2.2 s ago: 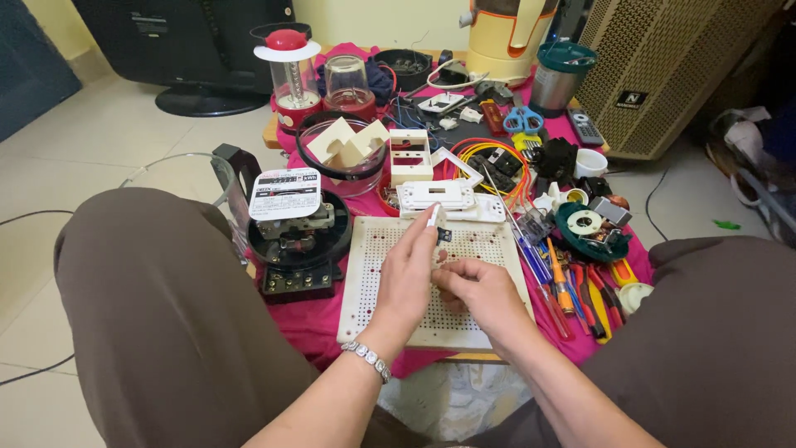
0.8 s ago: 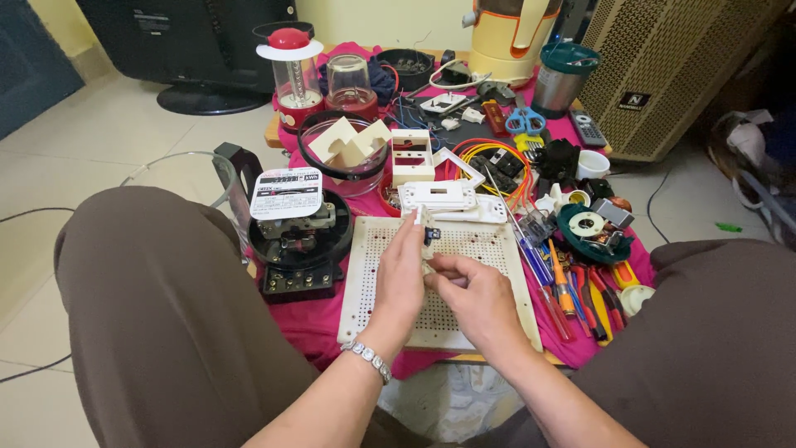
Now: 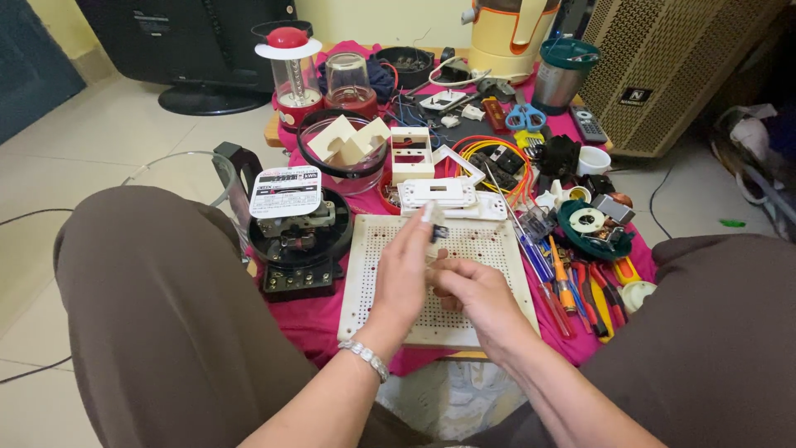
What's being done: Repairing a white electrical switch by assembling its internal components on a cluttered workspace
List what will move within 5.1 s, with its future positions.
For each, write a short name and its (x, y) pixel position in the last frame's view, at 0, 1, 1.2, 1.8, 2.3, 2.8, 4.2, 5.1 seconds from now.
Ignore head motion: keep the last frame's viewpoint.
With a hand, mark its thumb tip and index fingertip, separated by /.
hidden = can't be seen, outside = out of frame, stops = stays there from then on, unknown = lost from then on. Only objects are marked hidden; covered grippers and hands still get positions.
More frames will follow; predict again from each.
white switch plate with black module: (434, 244) (439, 257) (439, 258) (422, 255) (434, 252) (426, 251) (438, 244) (455, 236)
left hand: (427, 215)/(433, 199) (430, 230)/(432, 220) (430, 230)/(434, 217) (415, 216)/(413, 213) (427, 226)/(429, 213) (417, 215)/(422, 206) (431, 231)/(437, 202) (454, 240)/(464, 196)
right hand: (426, 275)/(424, 271) (439, 274)/(436, 276) (437, 273)/(440, 276) (433, 279)/(431, 271) (439, 269)/(436, 273) (432, 267)/(435, 275) (427, 280)/(427, 271) (443, 261)/(442, 274)

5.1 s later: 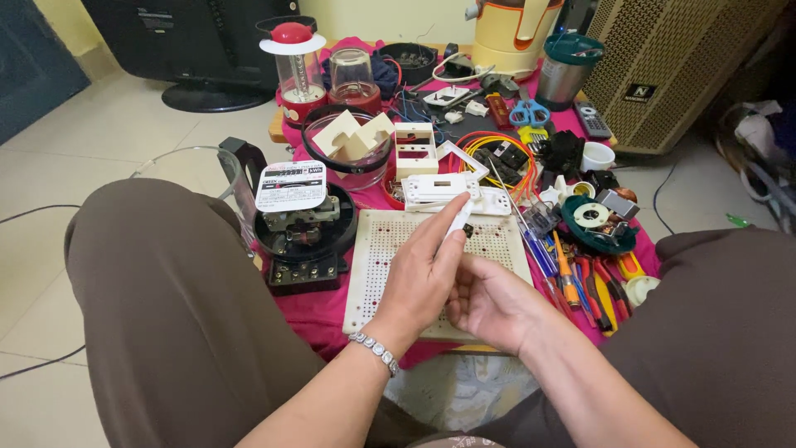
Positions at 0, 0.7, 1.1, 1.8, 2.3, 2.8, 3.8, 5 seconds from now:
white switch plate with black module: (460, 230) (439, 228) (439, 229) (450, 236) (466, 233) (449, 229) (433, 243) (428, 241)
left hand: (459, 234)/(469, 191) (430, 219)/(434, 190) (429, 216)/(431, 193) (445, 226)/(448, 203) (461, 237)/(470, 204) (446, 228)/(450, 199) (416, 220)/(422, 202) (421, 217)/(421, 205)
right hand: (447, 256)/(446, 270) (432, 270)/(430, 267) (432, 260)/(433, 251) (445, 265)/(447, 262) (449, 261)/(451, 270) (443, 263)/(433, 266) (448, 259)/(441, 271) (435, 273)/(423, 267)

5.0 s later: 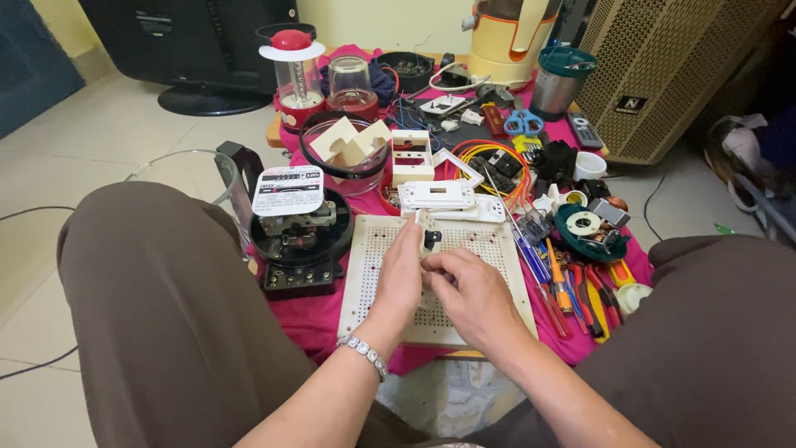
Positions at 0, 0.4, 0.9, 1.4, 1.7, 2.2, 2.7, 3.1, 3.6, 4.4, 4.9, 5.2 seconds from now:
white switch plate with black module: (424, 248) (425, 258) (430, 246) (437, 241) (434, 243) (441, 240) (427, 245) (433, 244) (445, 244) (439, 235) (442, 236) (429, 241)
left hand: (418, 224)/(418, 212) (413, 221)/(410, 224) (427, 224)/(425, 210) (426, 226)/(431, 208) (425, 230)/(427, 212) (431, 230)/(432, 208) (418, 221)/(419, 207) (424, 224)/(422, 207) (436, 236)/(440, 210) (429, 228)/(432, 200) (432, 228)/(437, 200) (421, 222)/(426, 203)
right hand: (432, 279)/(420, 273) (432, 280)/(430, 249) (429, 280)/(421, 270) (437, 268)/(430, 263) (436, 273)/(430, 269) (440, 266)/(431, 262) (429, 277)/(423, 257) (432, 270)/(430, 265) (441, 271)/(431, 273) (442, 265)/(431, 270) (443, 264)/(440, 262) (425, 271)/(426, 269)

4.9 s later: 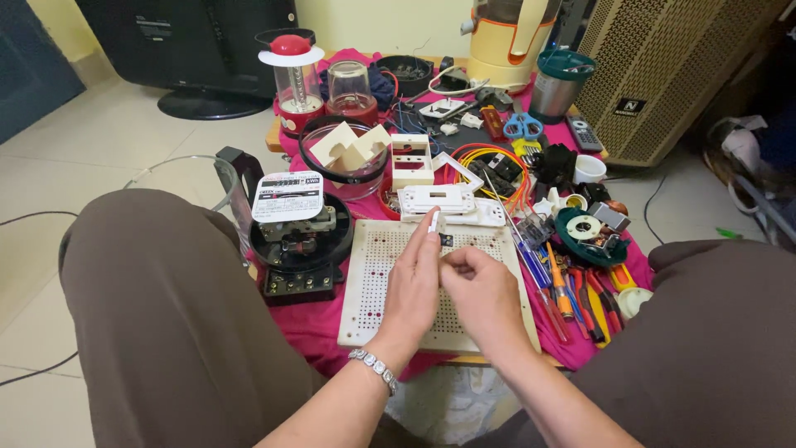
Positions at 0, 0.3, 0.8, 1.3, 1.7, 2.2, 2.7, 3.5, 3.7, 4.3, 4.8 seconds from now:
white switch plate with black module: (442, 243) (428, 247) (434, 246) (422, 257) (422, 239) (427, 249) (408, 246) (411, 245) (417, 248) (423, 252) (437, 264)
small white wad of wipe: hidden hidden hidden (421, 268) (476, 236) (425, 263) (459, 250) (430, 263) (434, 259) (441, 260) (455, 240)
left hand: (430, 235)/(436, 206) (420, 228)/(425, 209) (423, 228)/(428, 210) (392, 226)/(408, 233) (388, 209)/(428, 203) (406, 219)/(417, 205) (375, 218)/(403, 213) (378, 212)/(408, 211) (385, 214)/(414, 212) (396, 221)/(423, 220) (411, 228)/(439, 232)
right hand: (442, 270)/(439, 268) (425, 278)/(425, 276) (428, 273)/(424, 268) (432, 280)/(422, 271) (485, 236)/(484, 227) (435, 272)/(431, 268) (470, 247)/(468, 243) (433, 270)/(435, 262) (439, 265)/(441, 258) (445, 271)/(447, 266) (461, 251)/(460, 246)

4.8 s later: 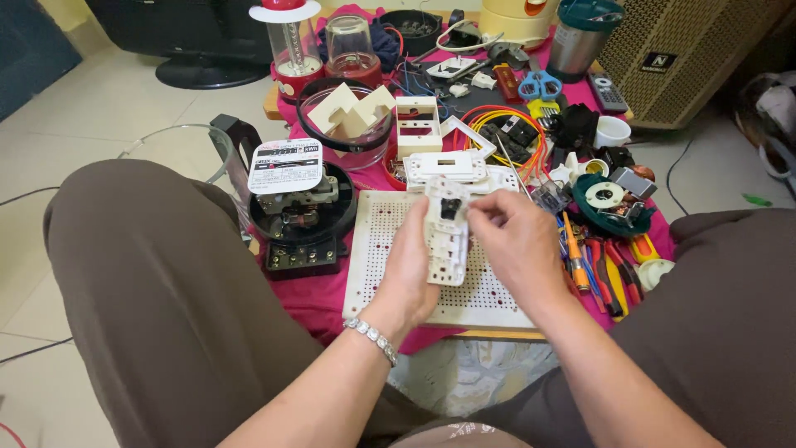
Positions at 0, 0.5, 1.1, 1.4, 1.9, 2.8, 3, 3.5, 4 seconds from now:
white switch plate with black module: (445, 231) (446, 228) (441, 222) (430, 218) (425, 213) (417, 204) stops
small white wad of wipe: (465, 205) (455, 222) (460, 215) (447, 231) (442, 239) (466, 221) (458, 219) (433, 233) hidden
left hand: (418, 193)/(448, 198) (414, 193)/(444, 201) (407, 190)/(434, 191) (402, 187)/(427, 186) (392, 184)/(418, 180) (373, 176)/(409, 168) (372, 177)/(408, 169) (371, 178)/(408, 168) (380, 177)/(426, 170)
right hand: (472, 217)/(471, 211) (465, 229)/(461, 222) (465, 219)/(467, 218) (449, 239)/(457, 236) (446, 245)/(449, 242) (470, 216)/(472, 210) (462, 220)/(466, 211) (432, 244)/(432, 227) (424, 234)/(417, 222)

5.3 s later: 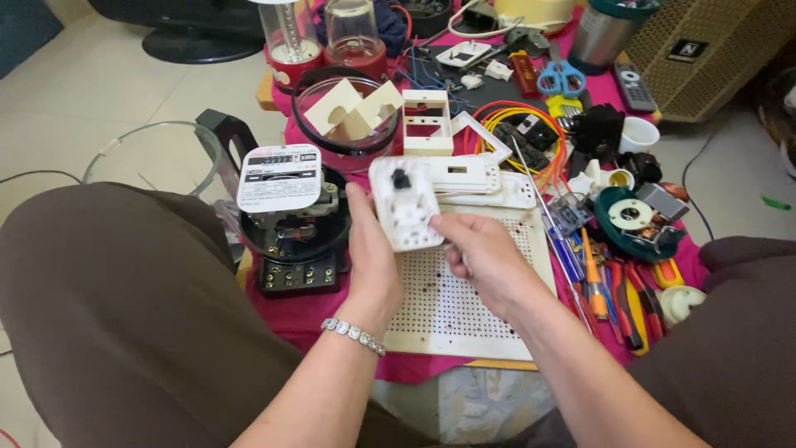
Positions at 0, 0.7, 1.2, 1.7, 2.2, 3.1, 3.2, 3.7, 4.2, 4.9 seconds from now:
white switch plate with black module: (405, 203) (435, 110) (371, 112) stops
white faceplate with rectangular opening: (455, 173) (455, 173) (455, 173) (475, 225) (457, 249) (455, 239) stops
left hand: (352, 182)/(384, 182) (417, 218)/(435, 215) (428, 225)/(443, 220) (415, 227)/(424, 220) (433, 237)/(432, 234) (432, 243)/(430, 216) stops
right hand: (437, 219)/(430, 229) (471, 120)/(471, 134) (478, 124)/(486, 140) (481, 259)/(482, 204) (453, 284)/(460, 224) (481, 223)/(479, 208) (490, 222)/(491, 209) (479, 225)/(479, 217) (484, 221)/(482, 206) (488, 220)/(491, 212)

